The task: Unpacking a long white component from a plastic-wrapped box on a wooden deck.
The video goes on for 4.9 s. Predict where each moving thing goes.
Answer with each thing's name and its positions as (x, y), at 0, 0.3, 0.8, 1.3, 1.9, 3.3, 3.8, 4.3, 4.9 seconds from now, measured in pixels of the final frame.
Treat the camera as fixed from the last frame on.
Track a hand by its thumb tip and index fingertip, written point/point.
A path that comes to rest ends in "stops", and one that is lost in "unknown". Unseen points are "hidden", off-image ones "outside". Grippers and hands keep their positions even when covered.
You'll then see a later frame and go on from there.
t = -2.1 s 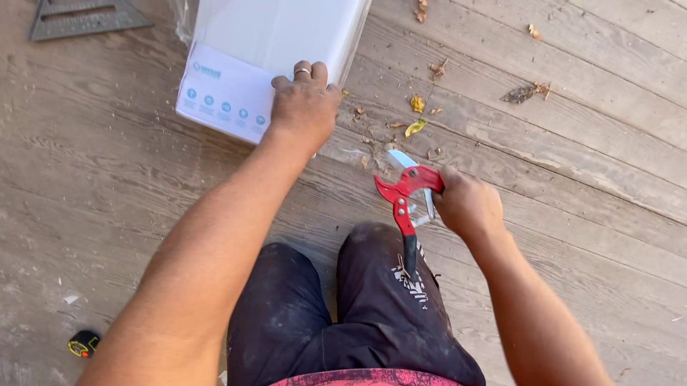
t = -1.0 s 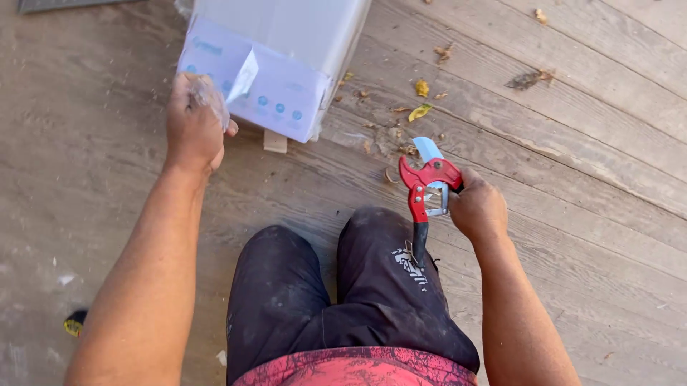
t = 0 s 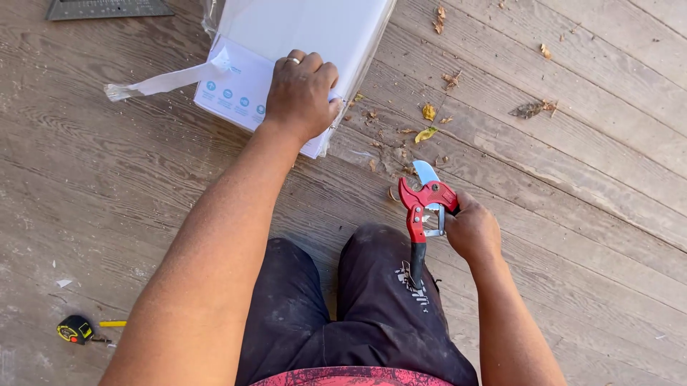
red pipe cutter: (425, 204) (408, 180) (410, 188) (425, 191) (398, 192) (447, 202) (441, 196) (444, 196) (440, 193)
left hand: (333, 96)/(326, 83) (331, 103)/(325, 86) (322, 137)/(329, 96) (315, 124)/(315, 116) (326, 130)/(315, 118) (288, 231)/(286, 230) (333, 147)/(327, 119) (325, 151)/(316, 130) (330, 170)/(321, 150)
right hand: (446, 214)/(450, 207) (432, 192)/(437, 188) (430, 202)/(433, 196) (443, 207)/(446, 199) (418, 203)/(423, 195) (451, 215)/(459, 214) (450, 210)/(456, 208) (452, 210)/(458, 210) (452, 204)/(460, 205)

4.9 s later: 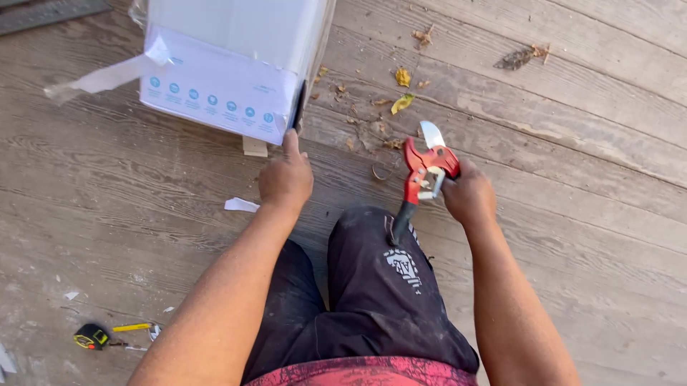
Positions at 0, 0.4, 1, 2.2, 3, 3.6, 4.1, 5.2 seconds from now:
red pipe cutter: (426, 167) (414, 141) (376, 133) (364, 124) (364, 124) (364, 124) (365, 127) (376, 126)
left hand: (304, 156)/(292, 136) (343, 246)/(340, 246) (288, 90)/(287, 68) (275, 133)/(248, 80) (270, 94)/(271, 105) (264, 113)/(263, 122) (280, 115)/(274, 112) (269, 119)/(275, 121)
right hand: (442, 177)/(451, 177) (472, 200)/(482, 198) (400, 140)/(406, 121) (284, 80)/(290, 88) (286, 120)/(300, 92) (280, 107)/(283, 102) (388, 144)/(410, 114) (302, 105)/(301, 109)

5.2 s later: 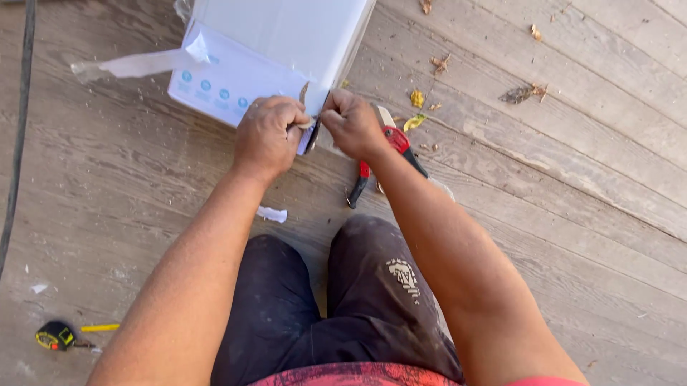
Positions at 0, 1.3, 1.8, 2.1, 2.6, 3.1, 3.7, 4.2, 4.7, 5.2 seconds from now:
red pipe cutter: (393, 143) (393, 143) (393, 143) (393, 143) (378, 148) (354, 140) (346, 137) (363, 183) (434, 150) (435, 150)
left hand: (297, 124)/(303, 127) (309, 112)/(311, 112) (309, 111)/(311, 110) (310, 113)/(310, 113) (305, 109)/(309, 106) (304, 107)/(308, 107) (304, 109)/(307, 107) (303, 111)/(307, 105) (313, 123)/(327, 108) (323, 122)/(318, 124)
right hand: (328, 114)/(326, 118) (327, 131)/(322, 112) (329, 136)/(325, 132) (354, 130)/(347, 116) (402, 167)/(416, 152) (392, 143)/(387, 121) (384, 129)/(376, 119) (402, 179)/(381, 160) (448, 173)/(462, 162) (404, 174)/(425, 149)

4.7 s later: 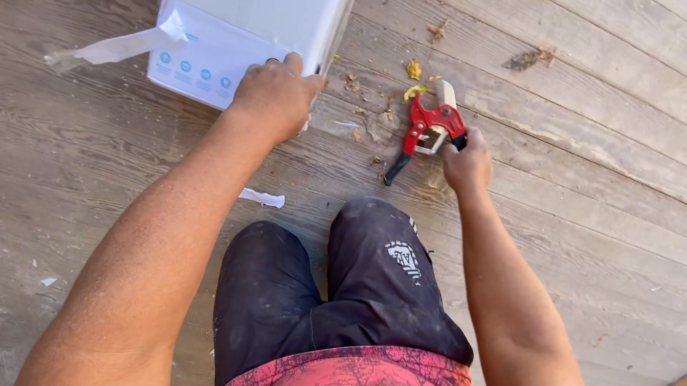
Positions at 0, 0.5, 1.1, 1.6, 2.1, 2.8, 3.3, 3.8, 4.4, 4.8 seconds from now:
red pipe cutter: (432, 122) (365, 120) stops
long white box: (247, 48) (247, 48) (250, 34) (250, 11) (253, 10) (227, 32) (240, 18) (217, 28) (254, 16) (251, 14)
cardboard piece with printed label: (210, 60) (210, 60) (198, 64) (197, 66) (177, 60) (152, 62) (164, 59) (157, 60) (180, 58) (171, 59)
clear plastic wrap: hidden hidden (172, 23) (172, 23) outside (238, 4) outside (185, 5) outside outside
left hand: (298, 98)/(313, 82) (310, 97)/(305, 100) (294, 87)/(289, 95) (258, 103)/(252, 107) (263, 96)/(241, 58) (250, 99)/(232, 68) (266, 101)/(246, 56) (291, 96)/(242, 54) (286, 86)/(277, 86) (287, 89)/(269, 82)
right hand: (447, 146)/(461, 134) (398, 148)/(419, 121) (319, 100)/(316, 102) (295, 77)/(289, 93) (311, 53)/(301, 59) outside (289, 46)/(297, 53) outside (297, 67)/(305, 94) (291, 73)/(299, 92)

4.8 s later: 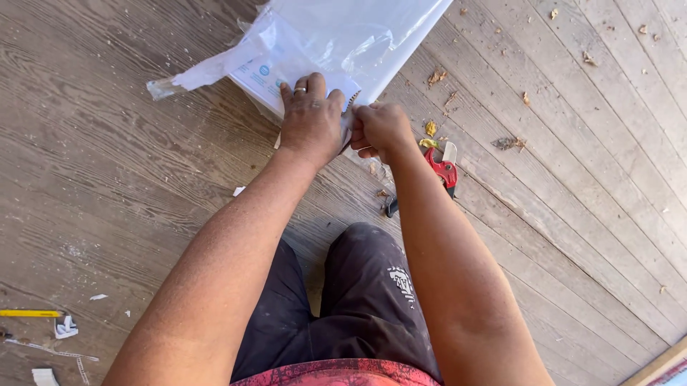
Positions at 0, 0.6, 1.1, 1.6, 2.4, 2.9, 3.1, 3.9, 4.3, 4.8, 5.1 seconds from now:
long white box: (338, 54) (339, 45) (344, 57) (341, 55) (349, 39) (359, 25) (341, 40) (345, 43) (375, 30) (375, 40) (361, 37)
cardboard piece with printed label: (273, 69) (274, 73) (286, 77) (214, 79) (247, 100) (208, 154) (203, 173) (149, 201) (121, 216) stops
clear plastic wrap: (354, 45) (354, 45) (359, 42) (352, 51) (354, 21) (375, 22) (361, 25) (365, 29) (387, 33) outside outside
left hand: (345, 119)/(331, 109) (342, 108)/(330, 106) (287, 92)/(287, 93) (191, 101)/(191, 113) (263, 52)/(251, 51) (208, 131)/(196, 137) (200, 159)/(190, 169) (93, 291)/(37, 282) (317, 64)/(332, 36) outside/(304, 9) outside
right hand: (354, 108)/(354, 125) (352, 128)/(351, 134) (360, 75)/(353, 80) (335, 77)/(343, 89) (319, 47)/(330, 61) (332, 40)/(334, 57) (340, 40)/(328, 53) (319, 75)/(339, 76) (337, 87)/(334, 89) (338, 69)/(340, 77) (337, 61)/(342, 75)

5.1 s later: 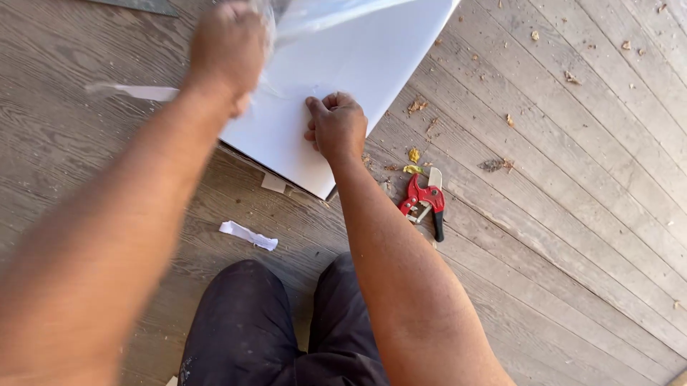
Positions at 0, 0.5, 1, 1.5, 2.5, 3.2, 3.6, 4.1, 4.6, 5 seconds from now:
long white box: (335, 77) (335, 73) (336, 78) (326, 89) (332, 90) (320, 92) (325, 95) (325, 106) (323, 95) (331, 80)
long label strip with tape: (142, 92) (142, 92) (142, 92) (171, 51) hidden hidden hidden hidden hidden hidden
clear plastic wrap: (295, 19) (240, 27) (281, 17) (303, 72) stops
left hand: (256, 31)/(267, 31) (310, 44)/(301, 16) (295, 94)/(294, 29) (166, 41)/(169, 38) (222, 90)/(221, 116) (136, 132)/(144, 123) (269, 199)/(274, 187) (256, 199)/(259, 203) (205, 138)/(204, 132) (256, 150)/(251, 133)
right hand: (312, 101)/(318, 115) (312, 101)/(316, 114) (310, 107)/(319, 104) (311, 104)/(320, 98) (308, 108)/(315, 106) (303, 110)/(310, 106) (282, 209)/(281, 188) (290, 223)/(290, 227) (338, 184)/(342, 181) (333, 155)/(348, 157)

